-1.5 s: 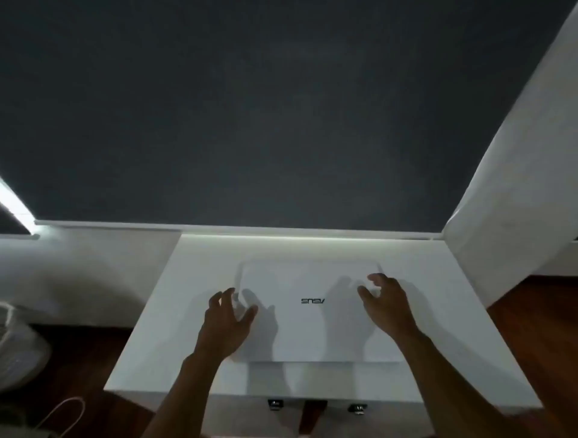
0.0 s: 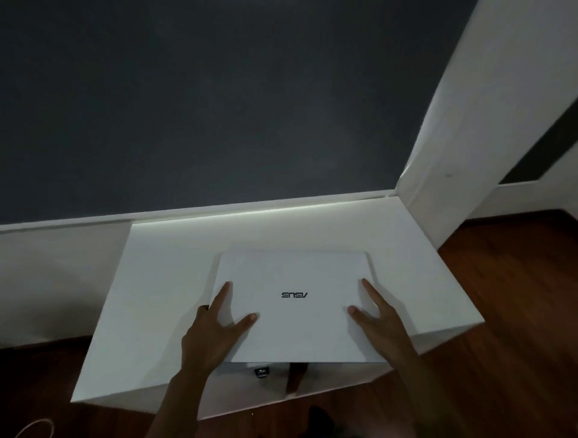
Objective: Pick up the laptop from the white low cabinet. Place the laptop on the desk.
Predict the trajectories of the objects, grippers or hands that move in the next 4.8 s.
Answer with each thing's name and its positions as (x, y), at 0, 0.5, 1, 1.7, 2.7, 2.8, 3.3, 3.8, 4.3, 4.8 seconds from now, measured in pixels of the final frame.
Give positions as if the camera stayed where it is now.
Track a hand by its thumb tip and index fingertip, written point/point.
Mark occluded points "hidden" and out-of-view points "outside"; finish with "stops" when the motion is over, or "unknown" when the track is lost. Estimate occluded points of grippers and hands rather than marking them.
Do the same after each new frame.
white ASUS laptop: (294, 304) (378, 345) outside outside outside outside outside outside outside outside
left hand: (256, 312)/(225, 281) (337, 334)/(309, 288) (560, 395)/(517, 336) outside outside outside outside outside outside outside
right hand: (349, 306)/(363, 279) (451, 374)/(468, 354) outside outside outside unknown

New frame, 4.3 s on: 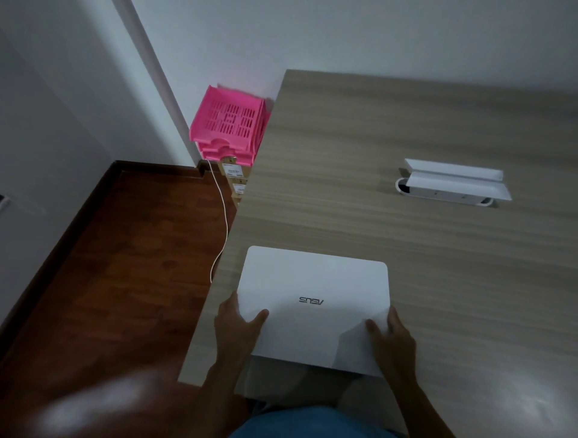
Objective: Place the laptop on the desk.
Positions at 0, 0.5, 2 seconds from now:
white ASUS laptop: (311, 309) (311, 311) (276, 336)
left hand: (270, 310)/(244, 296) (261, 312)/(241, 292) (219, 350)/(197, 318)
right hand: (368, 323)/(388, 307) (368, 325)/(384, 310) (325, 353)/(354, 335)

